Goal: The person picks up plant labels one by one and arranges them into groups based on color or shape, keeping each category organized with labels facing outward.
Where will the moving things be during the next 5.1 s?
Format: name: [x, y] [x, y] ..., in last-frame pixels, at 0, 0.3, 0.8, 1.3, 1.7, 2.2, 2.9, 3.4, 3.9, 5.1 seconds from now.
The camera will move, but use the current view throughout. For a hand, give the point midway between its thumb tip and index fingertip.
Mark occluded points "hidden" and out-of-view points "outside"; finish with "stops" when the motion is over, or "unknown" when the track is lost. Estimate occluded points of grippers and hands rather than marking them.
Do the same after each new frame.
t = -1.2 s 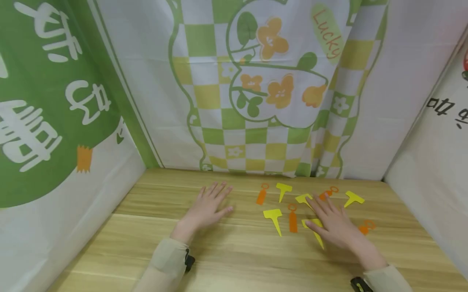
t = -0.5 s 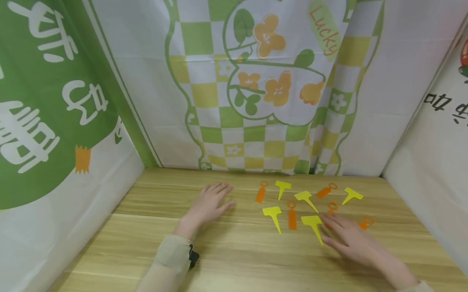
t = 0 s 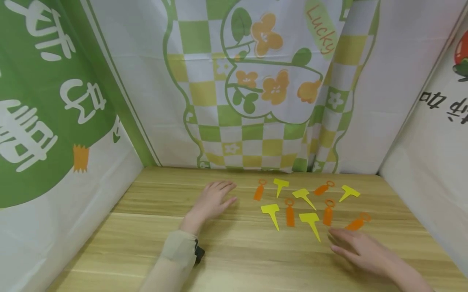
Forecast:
left hand: [230, 190] [236, 189] [242, 188] [248, 188] [249, 189] [252, 191] stops
right hand: [321, 235] [324, 243] [325, 249] stops

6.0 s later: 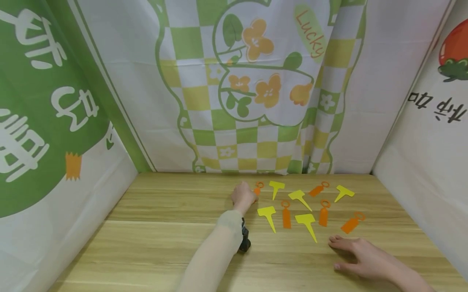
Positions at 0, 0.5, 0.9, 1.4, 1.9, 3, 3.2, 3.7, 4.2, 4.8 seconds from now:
orange plant tag with ring: [257, 191] [257, 191] [258, 192] [257, 191] [251, 188] [228, 187] [220, 187] [208, 188] [193, 192] [179, 195]
left hand: [246, 196] [248, 197] [248, 196] [247, 195] [242, 193] [218, 193] [211, 193] [199, 194] [185, 197] [171, 201]

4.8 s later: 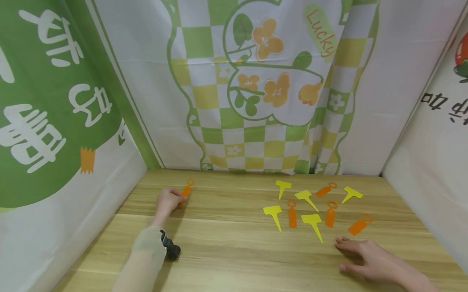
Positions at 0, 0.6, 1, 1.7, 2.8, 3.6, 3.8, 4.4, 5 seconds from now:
orange plant tag with ring: [186, 191] [177, 195] [176, 196] [175, 198] [178, 199] [183, 201] stops
left hand: [179, 197] [170, 200] [169, 201] [168, 203] [168, 204] [173, 206] stops

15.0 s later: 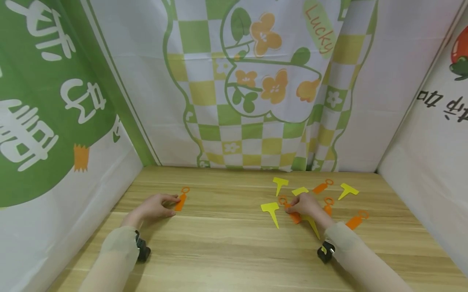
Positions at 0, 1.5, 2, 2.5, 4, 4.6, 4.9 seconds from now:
orange plant tag with ring: [291, 211] [289, 210] [282, 208] [272, 208] [234, 206] [223, 206] [219, 204]
right hand: [282, 208] [281, 203] [274, 203] [265, 204] [228, 202] [218, 202] [213, 201]

